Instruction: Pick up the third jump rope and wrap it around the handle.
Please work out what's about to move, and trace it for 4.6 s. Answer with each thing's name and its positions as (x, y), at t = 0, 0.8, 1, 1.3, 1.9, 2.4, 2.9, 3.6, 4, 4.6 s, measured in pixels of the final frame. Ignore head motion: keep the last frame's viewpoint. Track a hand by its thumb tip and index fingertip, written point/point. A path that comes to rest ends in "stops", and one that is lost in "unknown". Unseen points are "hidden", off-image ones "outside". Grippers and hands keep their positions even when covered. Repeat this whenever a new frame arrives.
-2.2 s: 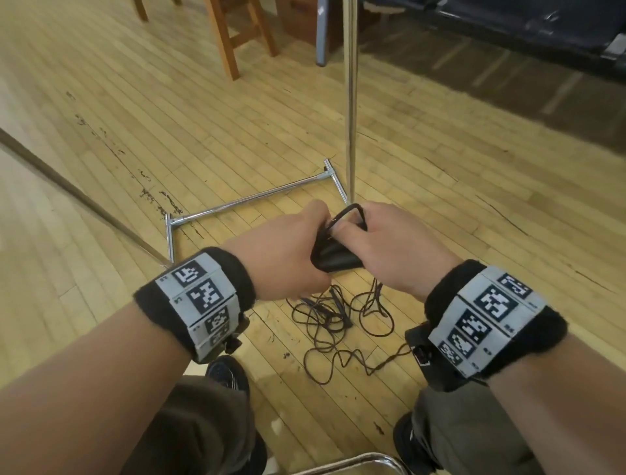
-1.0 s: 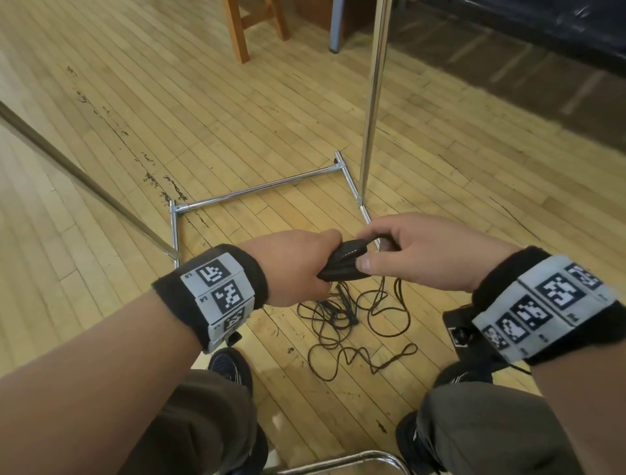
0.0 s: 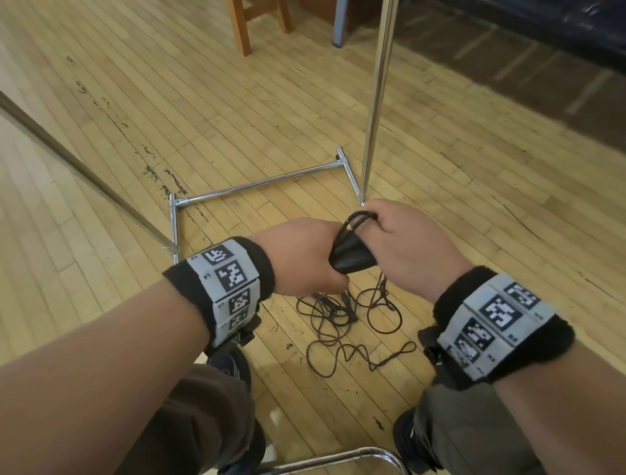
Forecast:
black jump rope with thick handles: (350, 252) (356, 231) (355, 228) (345, 222) (362, 281) (417, 274) (399, 297) (386, 297) (385, 280) (389, 272)
left hand: (346, 278)/(342, 260) (359, 256)/(342, 243) (364, 252)/(342, 243) (353, 240)/(327, 239) (346, 290)/(351, 279) (402, 307)/(408, 283) (382, 320)/(376, 306) (372, 314)/(370, 296) (405, 315)/(373, 287) (412, 306)/(374, 286)
right hand: (356, 217)/(355, 235) (370, 236)/(371, 250) (367, 240)/(369, 249) (368, 256)/(362, 254) (371, 286)/(390, 282) (399, 203)/(408, 238) (360, 193)/(407, 229) (393, 238)/(394, 236) (386, 223)/(382, 227) (380, 218)/(380, 222)

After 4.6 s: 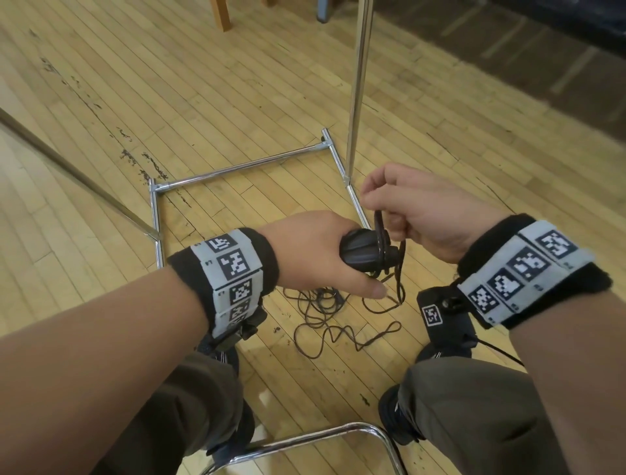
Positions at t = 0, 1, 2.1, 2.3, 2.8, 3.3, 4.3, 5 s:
black jump rope with thick handles: (367, 251) (380, 244) (378, 252) (382, 232) (317, 202) (343, 182) (347, 199) (316, 267)
left hand: (389, 283)/(353, 264) (407, 262)/(371, 260) (373, 277)/(359, 260) (383, 270)/(368, 255) (300, 221)/(290, 198) (327, 233)/(330, 171) (344, 203)/(326, 195) (317, 302)/(309, 280)
right hand: (358, 195)/(358, 200) (353, 187)/(381, 216) (362, 208)/(378, 218) (356, 185)/(363, 205) (319, 237)/(329, 255) (336, 191)/(342, 225) (330, 222)/(357, 230) (315, 282)/(326, 271)

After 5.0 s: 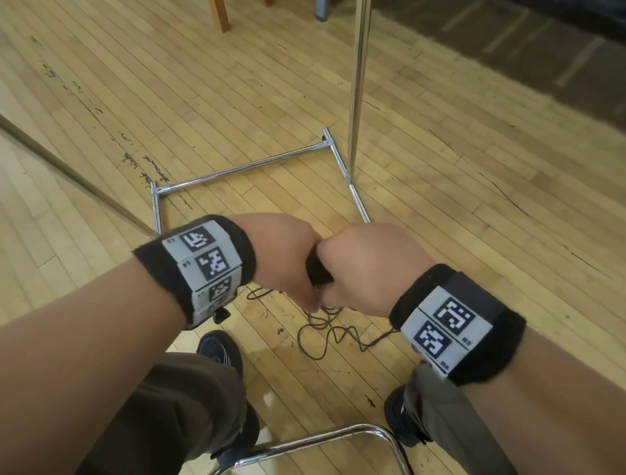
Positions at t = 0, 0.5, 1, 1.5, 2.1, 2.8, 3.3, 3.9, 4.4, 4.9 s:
black jump rope with thick handles: (317, 268) (321, 234) (333, 176) (333, 201) (277, 126) (337, 192) (324, 257) (356, 213) (348, 176) (316, 172)
left hand: (319, 304)/(310, 281) (320, 253)/(320, 254) (339, 209)/(347, 196) (345, 177)/(350, 211) (275, 109)/(286, 130) (331, 215)/(338, 200) (327, 273)/(322, 277) (384, 195)/(370, 219) (365, 168)/(370, 177) (320, 154)/(331, 174)
right hand: (316, 283)/(327, 272) (323, 227)/(316, 224) (343, 200)/(345, 209) (373, 130)/(370, 110) (351, 210)/(339, 223) (360, 232)/(354, 246) (344, 255)/(355, 271) (368, 236)/(383, 258) (389, 197)/(400, 221) (370, 193)/(370, 232)

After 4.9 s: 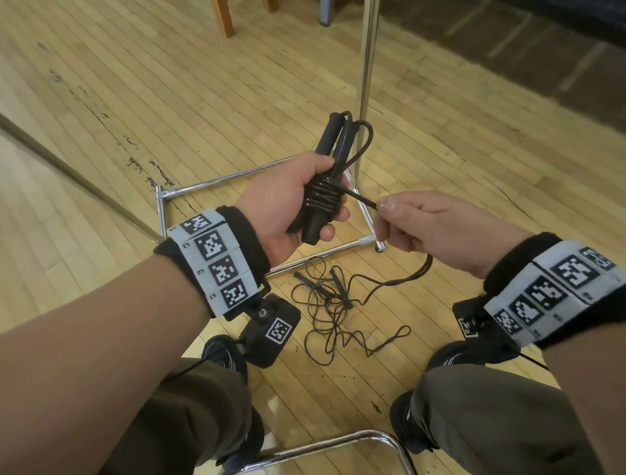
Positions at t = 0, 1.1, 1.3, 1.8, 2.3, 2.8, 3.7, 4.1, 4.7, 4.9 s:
black jump rope with thick handles: (327, 181) (336, 222) (343, 220) (351, 226) (353, 285) (337, 214) (332, 220) (342, 215) (322, 207) (323, 223)
left hand: (330, 163)/(341, 183) (345, 235)/(341, 229) (377, 205)/(364, 226) (372, 213)/(384, 230) (346, 293)/(343, 285) (365, 190)/(357, 211) (336, 229)/(332, 227) (374, 206)/(372, 201) (337, 220)/(329, 214) (355, 219)/(345, 210)
right hand: (381, 202)/(380, 241) (355, 230)/(362, 247) (361, 234)/(360, 254) (362, 245)/(369, 273) (357, 253)/(367, 268) (357, 244)/(365, 269) (359, 238)/(382, 258) (373, 235)/(379, 258) (348, 226)/(363, 246) (352, 231)/(358, 253)

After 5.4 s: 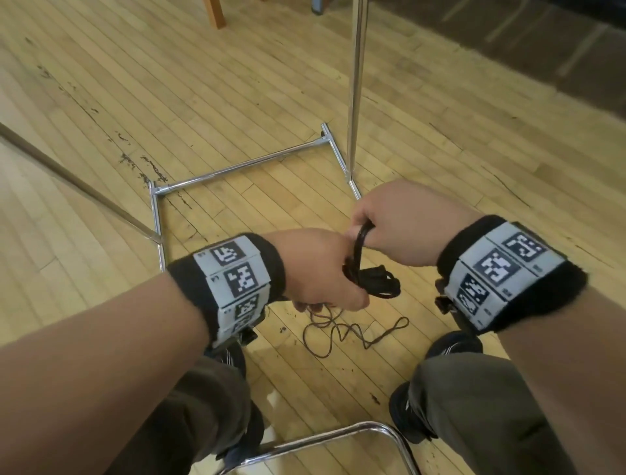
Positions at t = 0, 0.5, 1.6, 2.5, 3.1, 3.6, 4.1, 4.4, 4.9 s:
black jump rope with thick handles: (364, 277) (320, 221) (312, 237) (320, 222) (333, 222) (327, 222) (328, 223) (327, 221) (331, 218)
left hand: (366, 300)/(355, 284) (352, 210)/(351, 211) (343, 210)/(338, 217) (338, 187)/(345, 198) (358, 186)/(362, 197) (358, 149)/(359, 202) (354, 164)/(355, 194) (352, 166)/(353, 188) (359, 164)/(362, 200)
right hand: (345, 229)/(355, 242) (367, 226)/(365, 250) (365, 184)/(339, 186) (369, 184)/(368, 172) (365, 168)/(357, 143) (358, 184)/(359, 166) (365, 182)/(359, 164) (372, 172)/(351, 152) (368, 172)/(353, 133)

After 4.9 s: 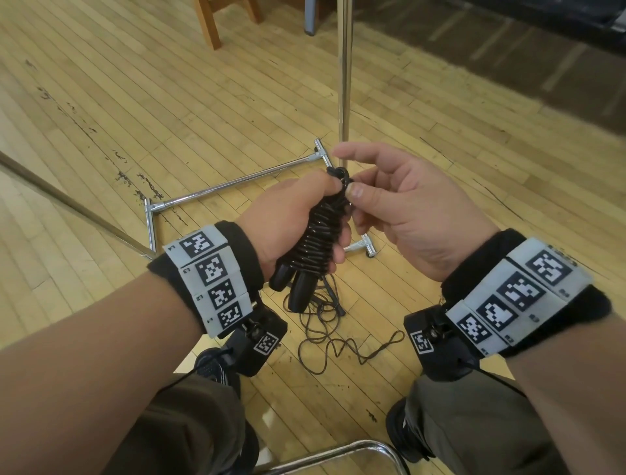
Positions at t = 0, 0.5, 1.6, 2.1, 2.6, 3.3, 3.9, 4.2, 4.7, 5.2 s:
black jump rope with thick handles: (316, 240) (325, 238) (319, 258) (322, 253) (311, 247) (308, 260) (306, 213) (289, 225) (263, 240) (288, 226)
left hand: (341, 188)/(347, 221) (343, 184)/(357, 225) (356, 238)/(356, 229) (370, 194)/(348, 212) (349, 196)/(339, 200) (356, 243)/(338, 228) (315, 218)/(308, 210) (305, 235)/(298, 218) (284, 206)/(283, 210) (294, 208)/(305, 184)
right hand: (351, 195)/(336, 159) (358, 203)/(336, 175) (367, 217)/(353, 201) (353, 200)/(345, 183) (359, 203)/(352, 191) (362, 205)/(358, 192) (325, 198)/(324, 192) (320, 193)/(322, 184) (285, 152)/(276, 166) (292, 170)/(282, 178)

